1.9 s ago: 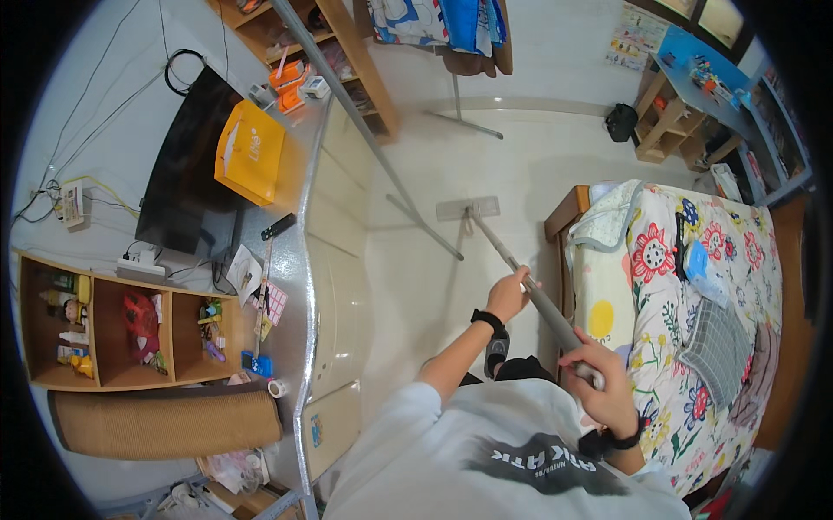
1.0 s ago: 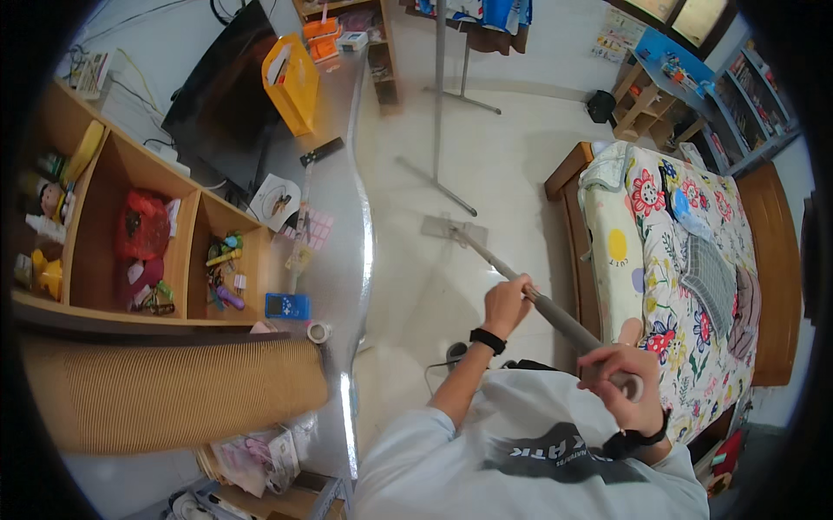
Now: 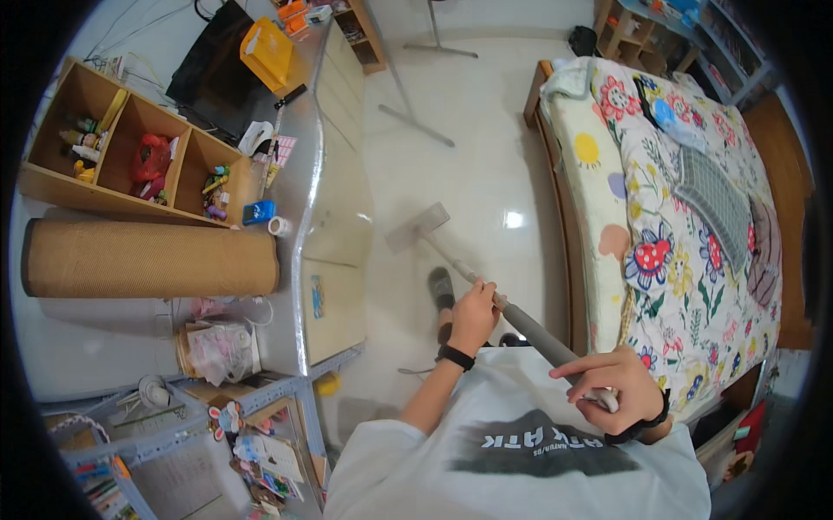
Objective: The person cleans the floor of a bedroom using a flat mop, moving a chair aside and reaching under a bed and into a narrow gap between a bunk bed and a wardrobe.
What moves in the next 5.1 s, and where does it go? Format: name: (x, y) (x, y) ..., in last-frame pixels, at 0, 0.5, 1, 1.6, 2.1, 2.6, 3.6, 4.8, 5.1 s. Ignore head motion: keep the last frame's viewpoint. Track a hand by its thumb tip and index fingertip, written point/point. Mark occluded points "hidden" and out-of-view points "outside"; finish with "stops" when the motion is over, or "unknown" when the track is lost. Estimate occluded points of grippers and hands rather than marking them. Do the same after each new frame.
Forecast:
flat mop with grey handle: (470, 277) (577, 363) (549, 348) (539, 467) (566, 478) (589, 450) outside outside outside
left hand: (502, 299)/(495, 292) (576, 363)/(582, 357) (574, 349)/(573, 346) (584, 465)/(576, 461) (590, 447)/(586, 447) (584, 438)/(594, 429) (587, 510)/(586, 510) (474, 503)/(456, 495) (422, 501)/(407, 499)
right hand: (589, 407)/(583, 403) (684, 451)/(675, 454) (621, 460)/(616, 459) outside outside (596, 506)/(593, 504) unknown

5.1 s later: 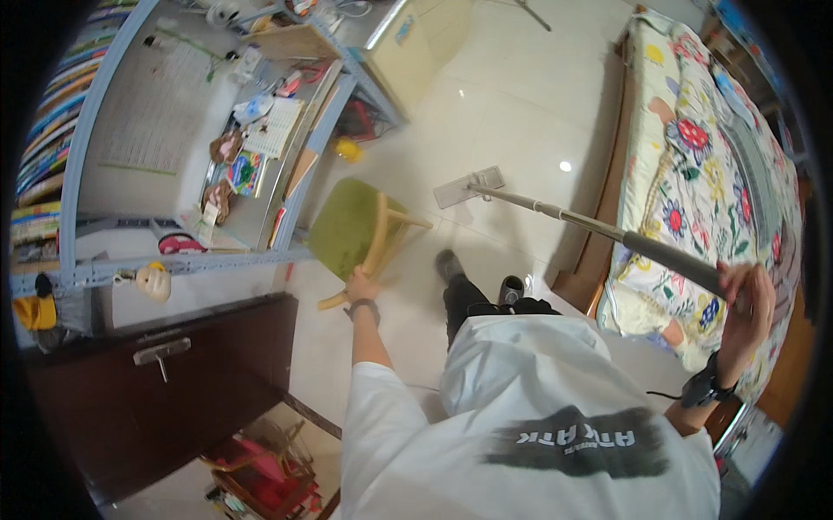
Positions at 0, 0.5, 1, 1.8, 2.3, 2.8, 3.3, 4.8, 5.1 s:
flat mop with grey handle: (579, 221) (579, 258) (532, 280) (394, 233) (391, 227) (466, 268) (474, 277) (479, 266) (465, 266)
wooden chair with green seat: (358, 231) (382, 264) (367, 338) (339, 378) (335, 372) (335, 372) (335, 372) (343, 368) (342, 370)
left hand: (377, 282)/(360, 272) (411, 327)/(404, 322) (407, 380)/(400, 377) (391, 409)/(379, 408) (426, 422)/(419, 422) (394, 360)/(383, 353) (412, 339)/(400, 328) (407, 373)/(377, 370) (408, 373)/(377, 369)
right hand: (759, 269)/(740, 288) (709, 360)/(716, 351) (599, 383)/(610, 384) (469, 259)/(490, 254) (435, 240)/(453, 242) (584, 309)/(595, 298) (610, 330)/(623, 327) (577, 304)/(591, 299) (565, 307)/(572, 298)

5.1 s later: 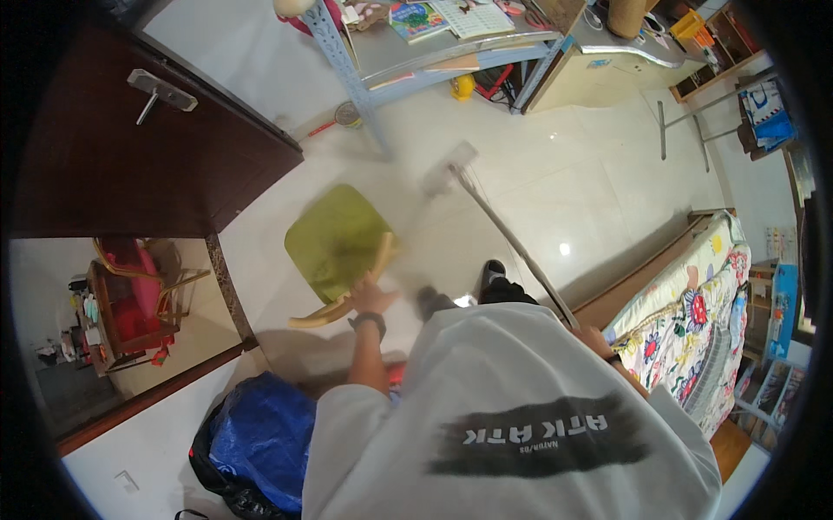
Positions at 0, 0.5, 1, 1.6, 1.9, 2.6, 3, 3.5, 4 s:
flat mop with grey handle: (519, 250) (522, 223) (506, 175) (543, 301) (538, 304) (505, 227) (527, 302) (546, 352) (530, 379)
wooden chair with green seat: (340, 244) (339, 243) (342, 241) (342, 242) (339, 245) (348, 277) (349, 281) (395, 242) (483, 168)
left hand: (397, 295)/(366, 270) (396, 294)/(366, 267) (397, 296)/(366, 269) (379, 295)/(374, 292) (373, 299)/(364, 304) (350, 318)/(349, 323) (336, 312)/(338, 317) (379, 262)/(378, 271) (489, 177)/(482, 183)
right hand: (568, 341)/(574, 339) (568, 290)/(576, 314) (537, 217)/(549, 240) (591, 409)/(592, 431) (580, 402)/(582, 426) (522, 272)/(524, 293) (570, 392)/(573, 404) (578, 452)/(579, 460) (538, 464)/(544, 469)

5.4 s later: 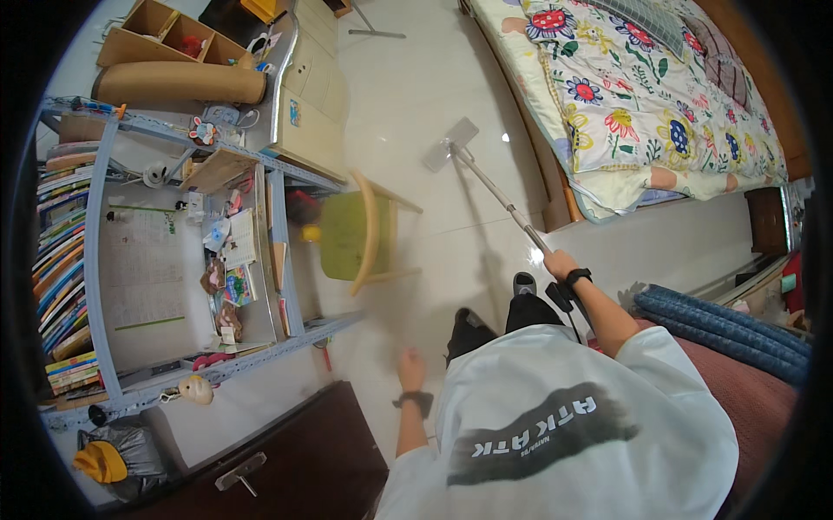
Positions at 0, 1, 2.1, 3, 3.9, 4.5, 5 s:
flat mop with grey handle: (517, 216) (492, 389) (449, 321) (450, 332) (466, 363) (484, 357) (494, 369)
wooden chair with green seat: (358, 235) (358, 235) (354, 234) (332, 226) (344, 226) (355, 232) (356, 230)
left hand: (417, 353)/(412, 348) (392, 403)/(394, 399) (374, 270)/(364, 252) (314, 262)/(313, 259) (345, 255)/(343, 251) (369, 256)/(364, 243) (370, 373)/(371, 368)
right hand: (545, 250)/(553, 263) (521, 457)/(523, 470) (465, 387)/(471, 396) (470, 415)/(475, 424) (478, 451)/(480, 463) (483, 415)/(475, 432) (493, 413)/(487, 430)

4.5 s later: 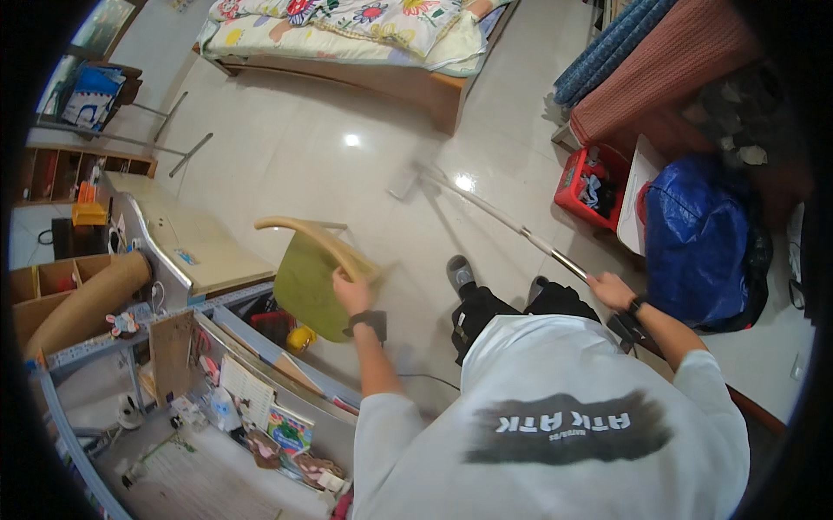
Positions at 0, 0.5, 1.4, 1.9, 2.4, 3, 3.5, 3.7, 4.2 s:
flat mop with grey handle: (526, 233) (542, 238) (595, 296) (542, 274) (583, 346) (562, 363) (536, 358) (558, 366) (600, 395)
left hand: (353, 270)/(337, 267) (467, 361)/(461, 358) (539, 402)/(532, 395) (516, 441)/(509, 436) (535, 417)/(528, 409) (581, 408)/(578, 392) (584, 428)/(573, 418) (601, 430)/(592, 419) (598, 432)/(593, 421)
right hand: (583, 267)/(594, 289) (583, 268)/(594, 286) (658, 329)/(665, 345) (587, 287)/(598, 300) (656, 382)/(662, 386) (619, 375)/(631, 378) (572, 362)/(585, 365) (599, 370)/(612, 375) (655, 408)/(662, 406)

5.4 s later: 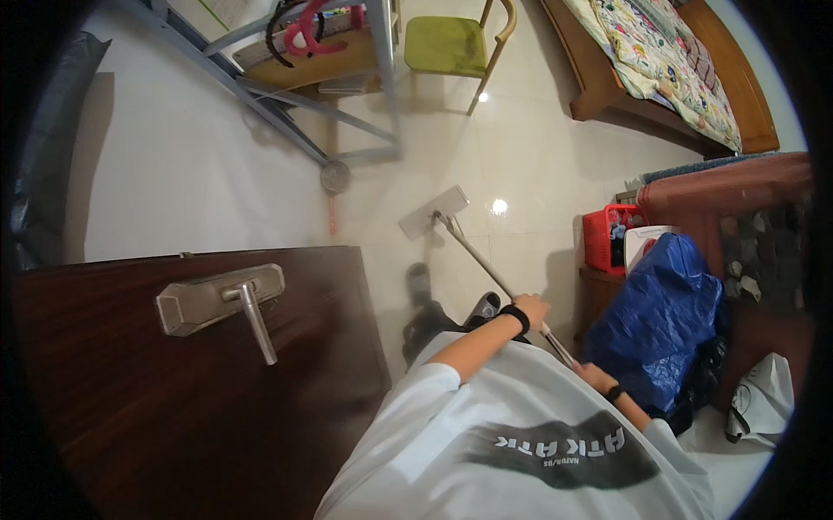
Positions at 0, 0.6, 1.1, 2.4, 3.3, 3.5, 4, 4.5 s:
flat mop with grey handle: (514, 299) (516, 307) (454, 262) (573, 297) (601, 255) (603, 236) (605, 221) (610, 222)
dark brown wooden door: (195, 377) (195, 377) (195, 377) (195, 377) (195, 442) (198, 470) (211, 486) outside
left hand: (537, 325)/(543, 311) (542, 342)/(546, 336) (480, 281)/(480, 272) (523, 262)/(515, 247) (255, 302)/(254, 319) (254, 322)/(251, 335) (255, 326)/(250, 337) (426, 368)/(424, 375)
right hand: (572, 363)/(576, 378) (578, 376)/(584, 397) (518, 298)/(538, 317) (638, 340)/(645, 355) (659, 274)/(671, 274) (663, 251)/(667, 245) (664, 230)/(668, 225) (663, 231)/(670, 226)

